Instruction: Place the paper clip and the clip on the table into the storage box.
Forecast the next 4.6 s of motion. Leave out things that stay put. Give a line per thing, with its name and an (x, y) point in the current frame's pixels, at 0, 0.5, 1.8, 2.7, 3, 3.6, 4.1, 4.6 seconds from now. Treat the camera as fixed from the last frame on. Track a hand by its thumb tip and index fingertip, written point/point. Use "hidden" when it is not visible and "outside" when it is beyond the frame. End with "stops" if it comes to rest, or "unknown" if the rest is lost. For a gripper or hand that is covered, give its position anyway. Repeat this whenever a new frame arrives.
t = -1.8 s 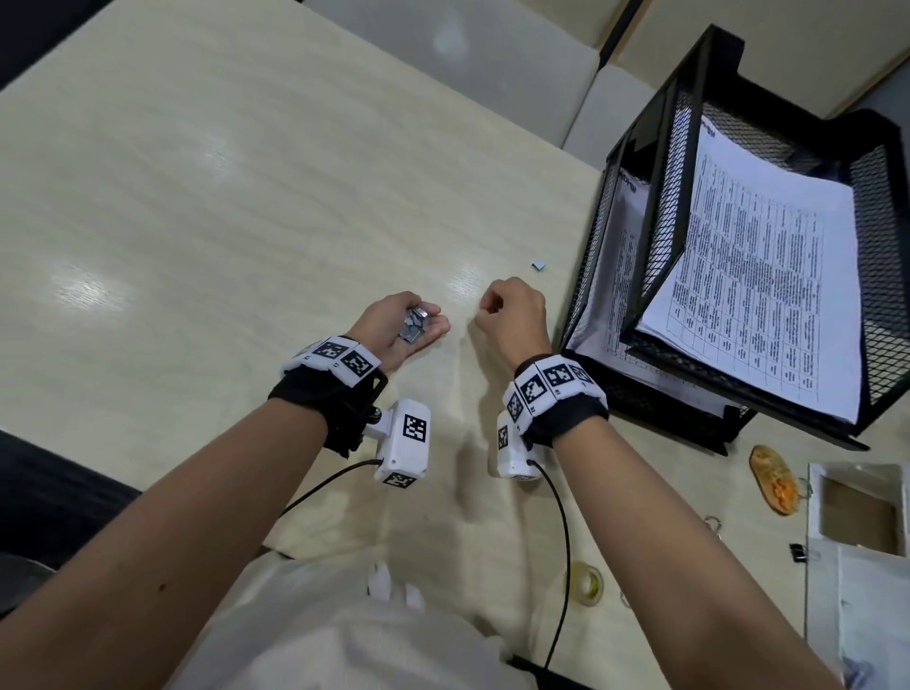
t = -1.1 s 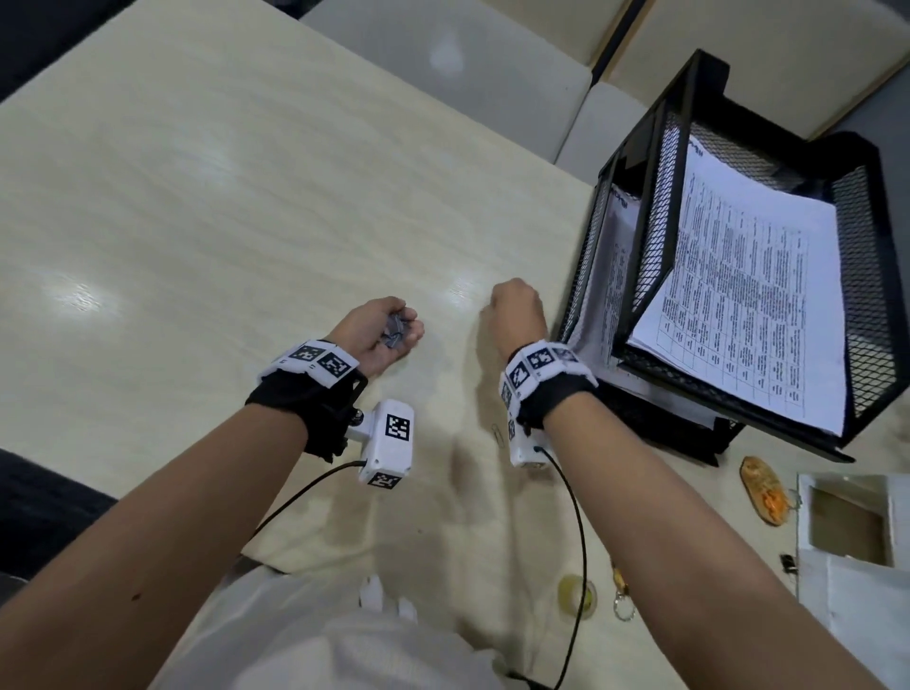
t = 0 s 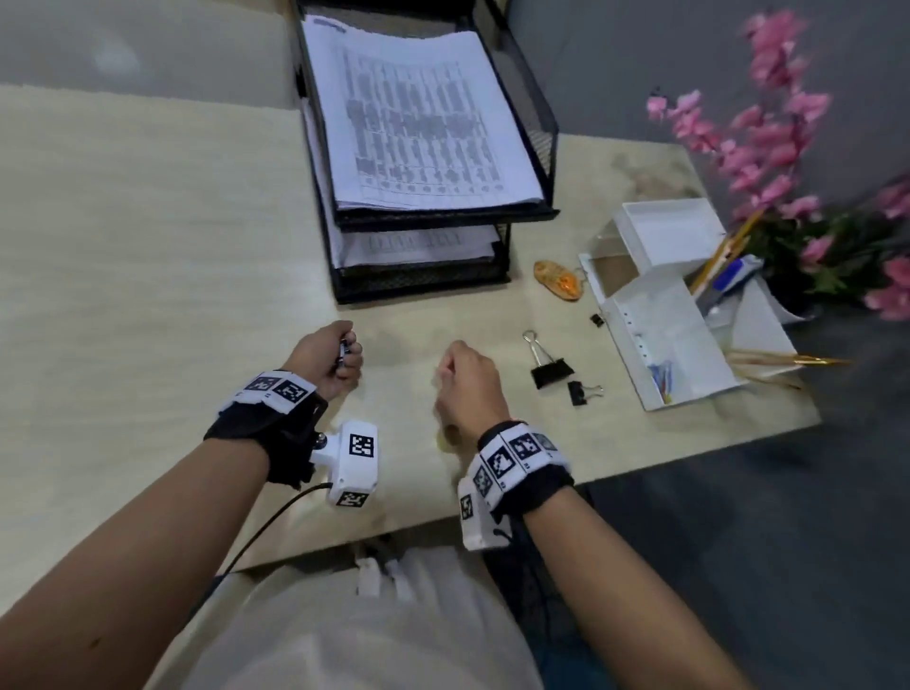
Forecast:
bunch of small silver metal clips: (343, 351) (576, 347) hidden (641, 343) stops
large black binder clip: (547, 367) hidden hidden (527, 353) (636, 297) (654, 313) (667, 326) (667, 326)
wooden strawberry keychain: (472, 375) (472, 375) (472, 375) (484, 382) (503, 370) (559, 304) (609, 288) (586, 293)
left hand: (345, 327)/(341, 339) (585, 324)/(599, 330) (665, 311)/(666, 327) (476, 404)/(482, 355) (493, 388)/(489, 346) (545, 306)/(545, 309) (587, 297)/(600, 302) (562, 295)/(573, 293)
right hand: (445, 370)/(440, 371) (687, 351)/(663, 342) (680, 379)/(657, 378) (532, 379)/(539, 350) (614, 311)/(632, 294) (653, 307)/(645, 299) (587, 331)/(580, 332) (617, 301)/(611, 292)

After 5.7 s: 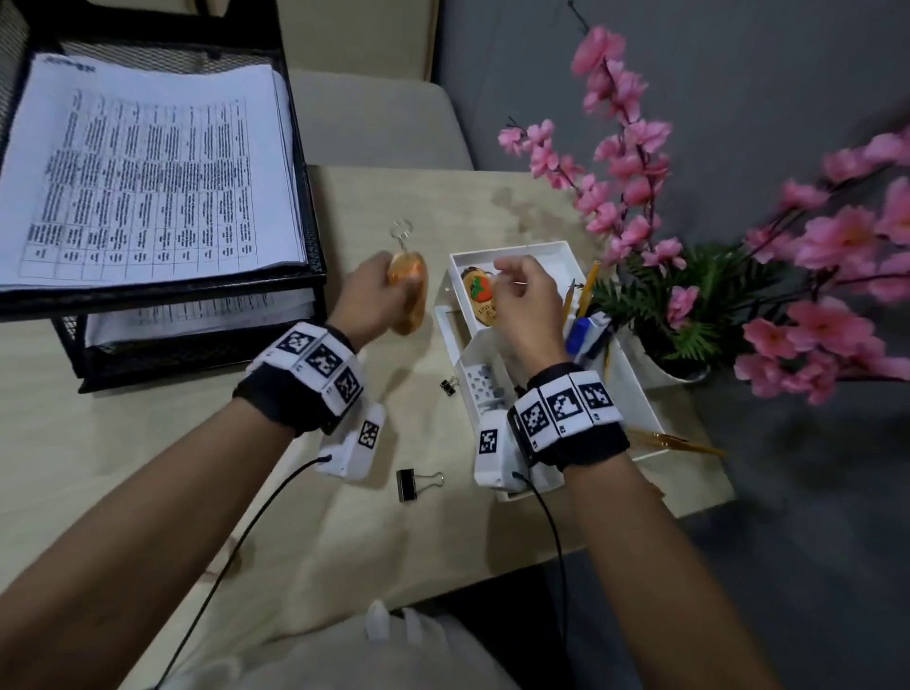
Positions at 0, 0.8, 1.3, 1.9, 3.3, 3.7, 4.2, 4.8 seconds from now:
medium black binder clip: (409, 484) (409, 484) (409, 484) (398, 467) hidden (489, 365) hidden hidden
wooden strawberry keychain: (481, 293) (499, 295) stops
wooden keychain with orange design: (408, 289) (554, 277) (550, 280) stops
small yellowish tape roll: hidden hidden hidden hidden hidden hidden (207, 562) (168, 516)
left hand: (419, 274)/(412, 278) (479, 290)/(486, 277) (444, 335)/(436, 317) (395, 489)/(398, 453) (523, 357)/(516, 363) (444, 363)/(455, 348) (77, 418)/(104, 413) outside
right hand: (500, 279)/(495, 262) (566, 246)/(537, 247) (491, 250)/(465, 244) (450, 416)/(441, 409) (552, 390)/(553, 376) (525, 382)/(522, 379) (171, 546)/(184, 508) (133, 535)/(143, 514)

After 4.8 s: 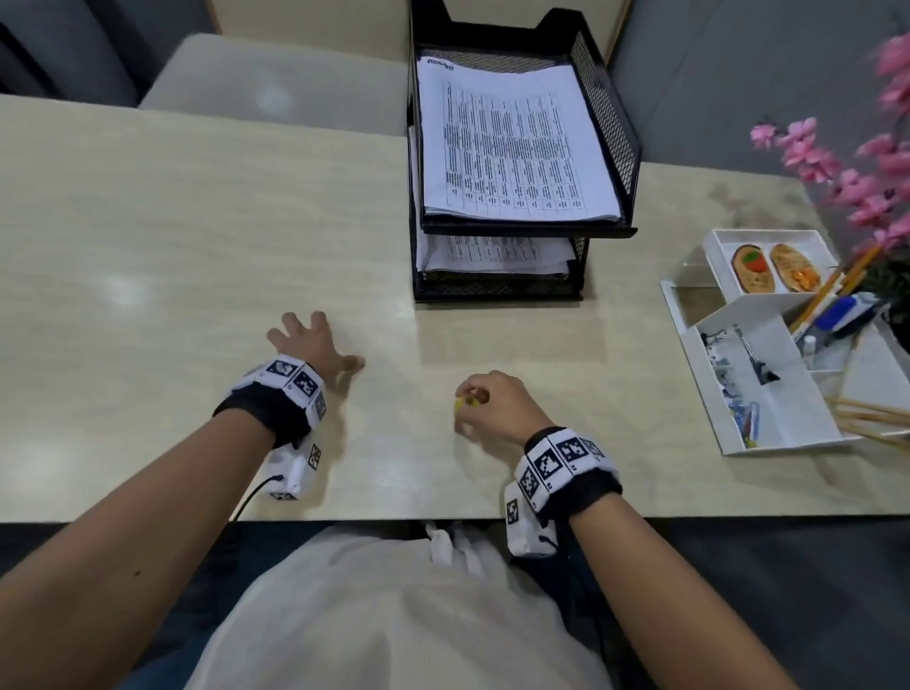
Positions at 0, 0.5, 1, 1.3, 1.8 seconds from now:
small yellowish tape roll: (465, 405) (582, 365) (699, 326) (678, 331) (730, 345)
left hand: (362, 359)/(316, 330) (570, 385)/(564, 362) (693, 332)/(705, 331) (669, 333)/(678, 330) (725, 339)/(721, 328)
right hand: (460, 409)/(456, 398) (672, 361)/(687, 356) (743, 339)/(735, 337) (727, 330)/(715, 339) (800, 340)/(793, 342)

